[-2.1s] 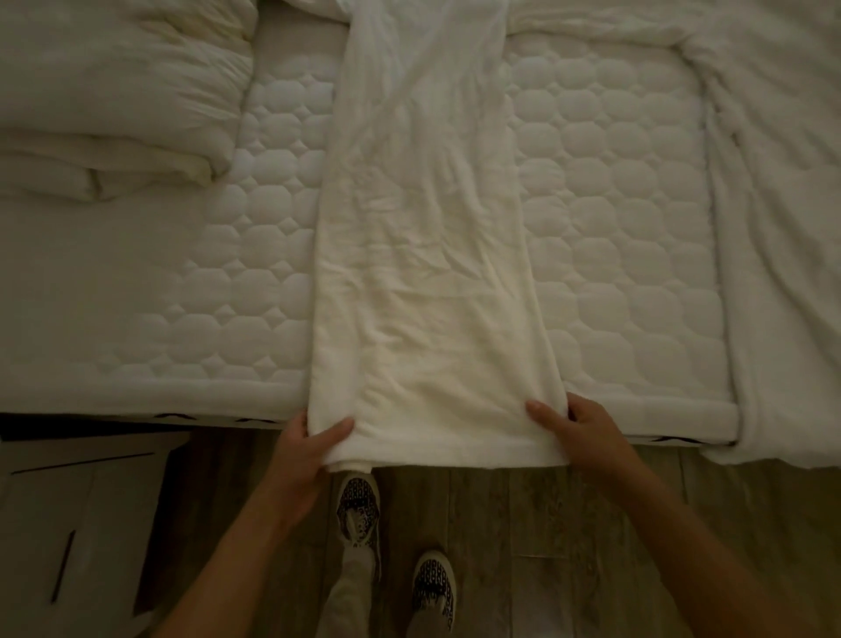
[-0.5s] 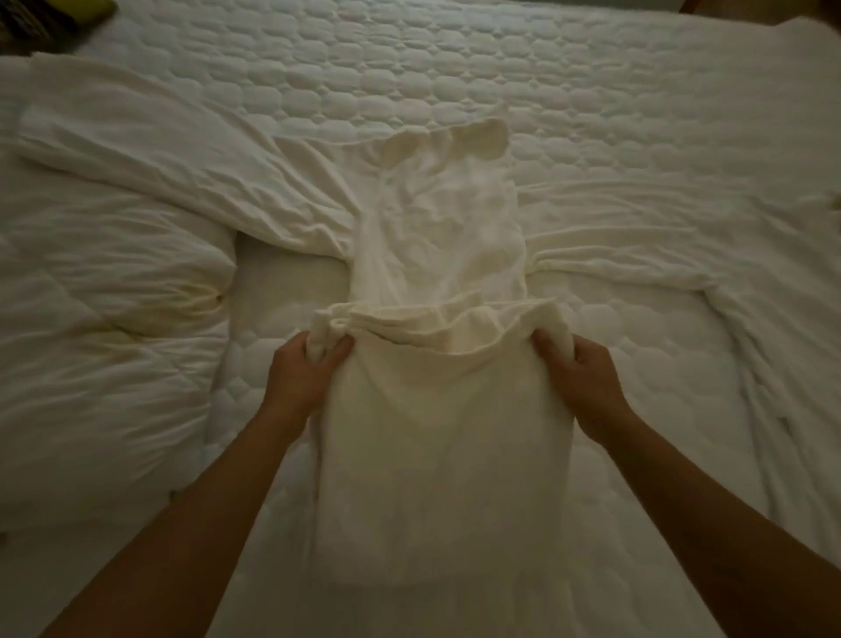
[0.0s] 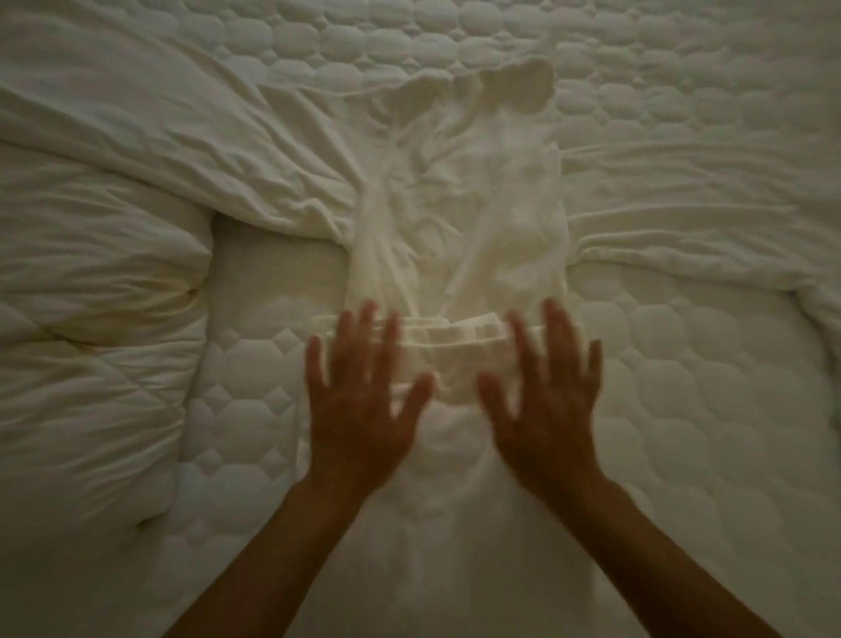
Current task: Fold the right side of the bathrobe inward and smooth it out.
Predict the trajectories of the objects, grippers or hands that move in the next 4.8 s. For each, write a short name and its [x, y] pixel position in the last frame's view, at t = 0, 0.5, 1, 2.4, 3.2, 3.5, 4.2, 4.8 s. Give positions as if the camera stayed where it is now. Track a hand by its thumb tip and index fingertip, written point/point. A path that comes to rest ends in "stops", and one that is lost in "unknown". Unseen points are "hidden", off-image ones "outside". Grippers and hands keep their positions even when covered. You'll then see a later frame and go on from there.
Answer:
white bathrobe: [449, 342] [452, 297] [396, 202] [462, 259] [449, 242] [447, 254] [442, 275] [446, 339]
left hand: [422, 372]/[388, 315] [400, 387]/[379, 335] [22, 87]/[5, 131] [428, 199]/[400, 139] [418, 161]/[381, 183] [419, 177]/[408, 130] [403, 169]/[379, 123] [381, 529]/[342, 478]
right hand: [486, 371]/[517, 310] [482, 386]/[511, 339] [184, 176]/[214, 122] [562, 158]/[567, 185] [475, 127]/[511, 77] [463, 156]/[499, 108] [484, 168]/[532, 128] [534, 512]/[545, 476]

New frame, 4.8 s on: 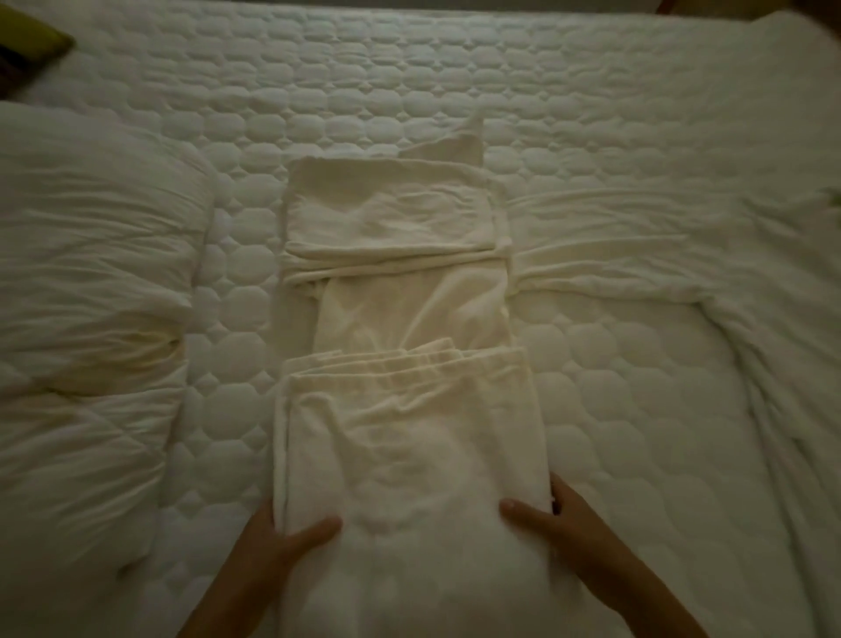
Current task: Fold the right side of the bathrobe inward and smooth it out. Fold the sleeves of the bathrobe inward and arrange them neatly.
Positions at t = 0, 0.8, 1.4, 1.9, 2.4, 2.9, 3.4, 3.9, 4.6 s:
white bathrobe: [410, 368] hidden hidden [399, 579] [416, 311] [416, 309] [419, 304] [418, 296] [257, 302]

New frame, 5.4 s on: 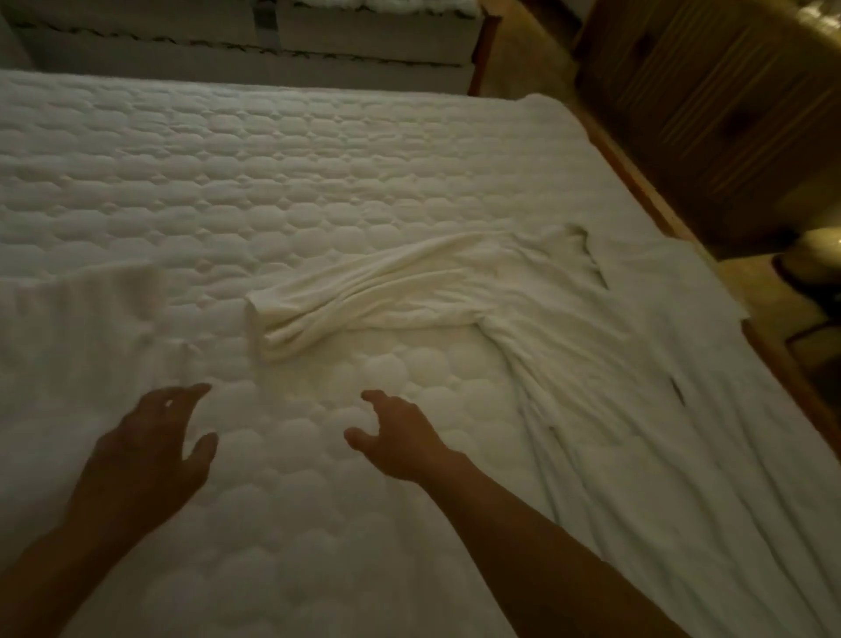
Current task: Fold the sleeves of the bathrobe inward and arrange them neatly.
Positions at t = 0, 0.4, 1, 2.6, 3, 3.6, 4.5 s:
white bathrobe: [644, 414] [644, 414] [644, 414] [620, 399] hidden hidden [616, 314]
left hand: [210, 450]/[199, 397] [624, 510]/[568, 475] outside [684, 413]/[680, 428] unknown
right hand: [345, 431]/[365, 391] [650, 516]/[647, 470] outside [835, 380]/[819, 407] unknown

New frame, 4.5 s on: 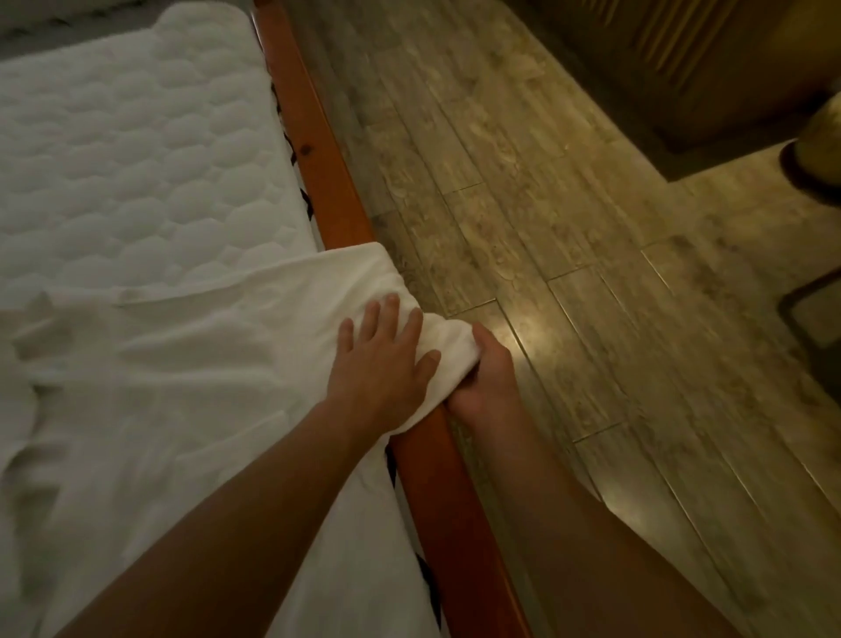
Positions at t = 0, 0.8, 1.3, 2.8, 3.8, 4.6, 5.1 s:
white bathrobe: [145, 460] outside outside outside outside outside outside
left hand: [435, 349]/[417, 302] [461, 140]/[438, 133] outside outside outside outside outside
right hand: [470, 325]/[434, 330] [472, 128]/[445, 121] outside outside outside outside outside

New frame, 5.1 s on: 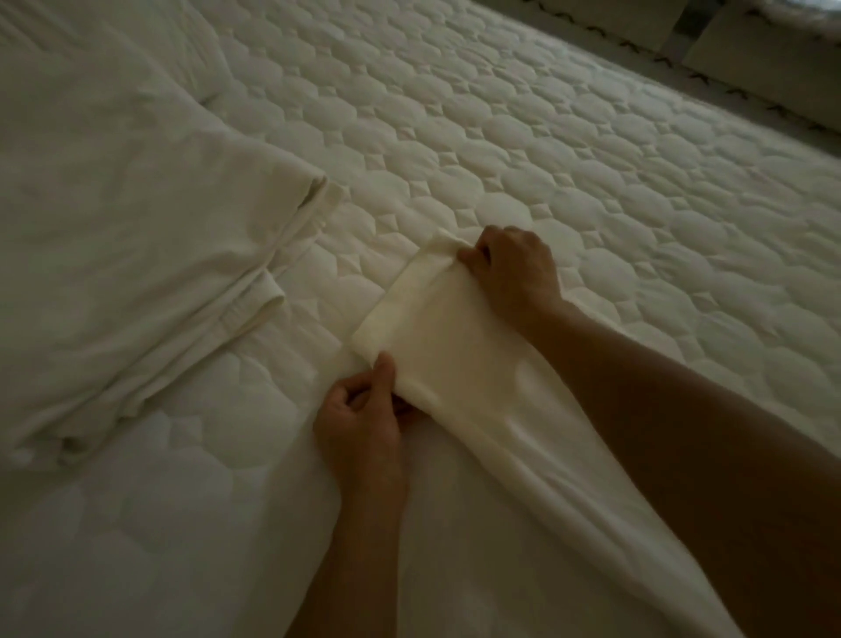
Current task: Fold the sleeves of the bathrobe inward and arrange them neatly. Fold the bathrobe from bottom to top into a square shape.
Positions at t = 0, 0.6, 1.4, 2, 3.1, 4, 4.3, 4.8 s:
white bathrobe: [578, 500] outside outside [628, 538] [626, 560] outside outside outside
left hand: [381, 355]/[384, 376] [403, 355]/[388, 385] outside [453, 264]/[424, 301] [405, 381]/[409, 351] unknown
right hand: [463, 245]/[479, 256] [741, 551]/[725, 481] outside [537, 226]/[557, 230] [608, 343]/[635, 385] [837, 470]/outside outside outside

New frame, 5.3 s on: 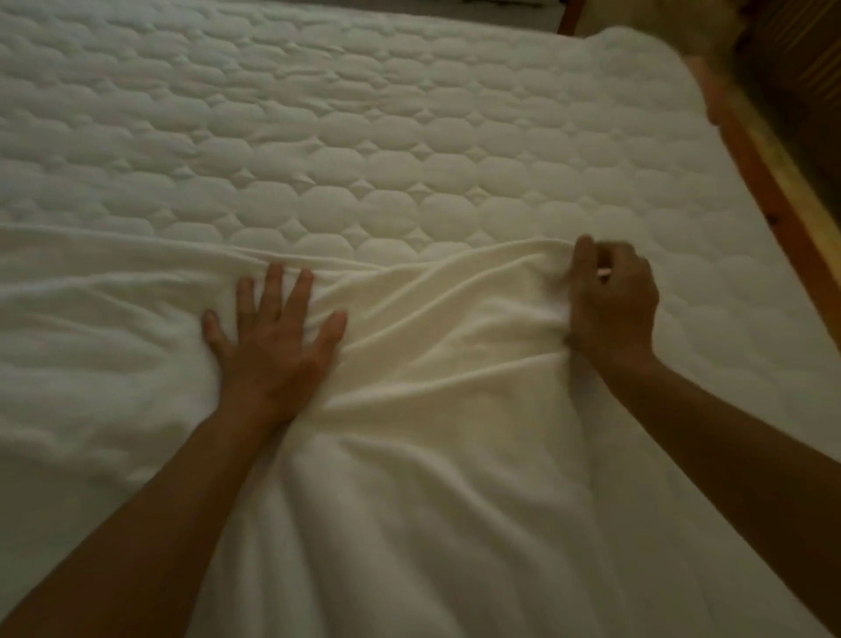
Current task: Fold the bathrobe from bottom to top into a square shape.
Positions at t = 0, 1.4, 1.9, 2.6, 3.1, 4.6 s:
white bathrobe: [420, 487] outside outside hidden hidden outside
left hand: [338, 317]/[305, 269] outside/[257, 571] unknown
right hand: [589, 231]/[582, 255] outside unknown

